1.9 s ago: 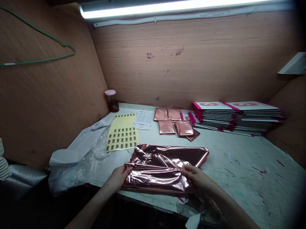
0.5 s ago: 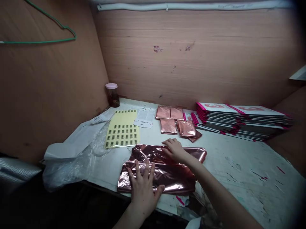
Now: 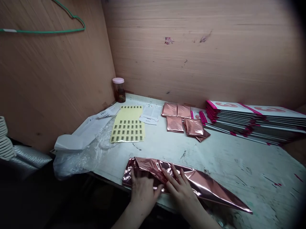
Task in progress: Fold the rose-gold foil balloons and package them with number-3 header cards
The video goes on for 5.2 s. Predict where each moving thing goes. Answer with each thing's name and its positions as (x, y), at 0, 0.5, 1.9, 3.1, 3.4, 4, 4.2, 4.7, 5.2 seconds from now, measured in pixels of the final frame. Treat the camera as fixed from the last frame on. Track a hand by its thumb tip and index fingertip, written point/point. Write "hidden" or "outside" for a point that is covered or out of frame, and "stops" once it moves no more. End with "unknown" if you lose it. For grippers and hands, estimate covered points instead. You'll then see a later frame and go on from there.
rose-gold foil balloon: (177, 181) (177, 185) (168, 175) (161, 195) (156, 197) (155, 169) (155, 168) (158, 190) (155, 164)
left hand: (155, 181)/(151, 177) (167, 202)/(167, 172) (153, 167)/(153, 169) (153, 207)/(163, 203) (147, 213)/(155, 207) (142, 188)/(149, 172) (149, 202)/(156, 176) (150, 199)/(156, 194) (144, 169)/(145, 172)
right hand: (170, 187)/(164, 184) (173, 194)/(165, 188) (175, 187)/(161, 178) (191, 222)/(167, 203) (171, 219)/(161, 207) (166, 184)/(159, 173) (163, 189)/(153, 169) (166, 206)/(158, 191) (164, 165)/(164, 173)

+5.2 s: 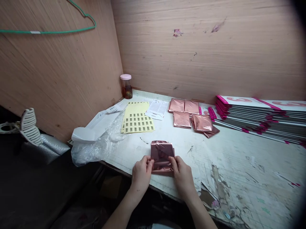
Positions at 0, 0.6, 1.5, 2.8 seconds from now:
rose-gold foil balloon: (162, 157) (163, 157) (160, 182) (155, 161)
left hand: (152, 161)/(153, 163) (153, 156)/(156, 148) (156, 182)/(161, 170) (152, 170)/(156, 156)
right hand: (171, 158)/(170, 166) (174, 155)/(172, 151) (167, 198)/(159, 186) (165, 162)/(163, 162)

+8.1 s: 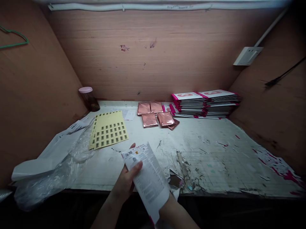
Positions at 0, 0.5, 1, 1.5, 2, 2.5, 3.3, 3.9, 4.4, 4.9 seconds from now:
pink and white number-3 card sleeve: (147, 181) (139, 174) (139, 172) (139, 172) (139, 172) (143, 169) (140, 162) (171, 145) (193, 132) (197, 126)
left hand: (138, 159)/(137, 153) (145, 163)/(146, 151) (145, 170)/(147, 156) (145, 170)/(147, 156) (145, 171)/(146, 156) (154, 218)/(153, 183) (140, 186)/(145, 178) unknown

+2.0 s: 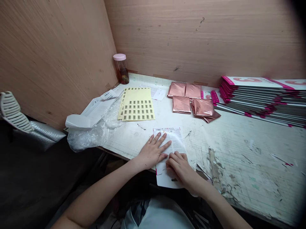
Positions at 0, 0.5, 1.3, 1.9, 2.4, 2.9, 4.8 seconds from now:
pink and white number-3 card sleeve: (170, 158) (172, 156) (171, 149) (212, 144) (250, 140) (247, 131) (254, 127)
pink and white number-3 card sleeve: (158, 94) (158, 94) (158, 94) (158, 94) (158, 94) (157, 92) (153, 156)
left hand: (167, 155)/(171, 142) (172, 201)/(177, 170) (163, 168)/(169, 163) unknown
right hand: (170, 166)/(171, 172) (199, 204)/(192, 188) (178, 169)/(176, 166) unknown

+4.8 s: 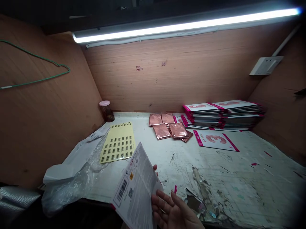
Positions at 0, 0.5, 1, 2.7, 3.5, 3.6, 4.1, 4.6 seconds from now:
rose-gold foil balloon: (178, 130) (178, 130) (178, 130) hidden (168, 209) (176, 205) hidden hidden
pink and white number-3 card sleeve: (138, 191) (141, 193) (144, 196) (143, 174) (144, 173) (147, 174) (160, 187) (164, 189)
right hand: (171, 190)/(159, 193) (167, 192)/(153, 197) (173, 195)/(158, 190) unknown

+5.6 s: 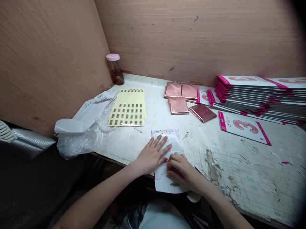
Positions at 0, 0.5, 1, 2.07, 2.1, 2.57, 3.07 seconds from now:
pink and white number-3 card sleeve: (244, 127) (244, 127) (244, 127) (244, 127) (244, 127) (244, 127) (262, 119)
pink and white number-3 card sleeve: (168, 160) (168, 160) (170, 158) (171, 155) (172, 155) (192, 154) (186, 144)
left hand: (168, 158)/(174, 146) (167, 157)/(173, 145) (176, 207)/(182, 175) (163, 167)/(154, 170) (164, 167)/(156, 170) (178, 149)/(172, 141) (175, 135)/(169, 132)
right hand: (167, 170)/(167, 172) (169, 168)/(169, 174) (219, 205)/(213, 192) (176, 181)/(173, 167) (180, 181)/(175, 167) (238, 130)/(229, 135) (301, 115)/(302, 121)

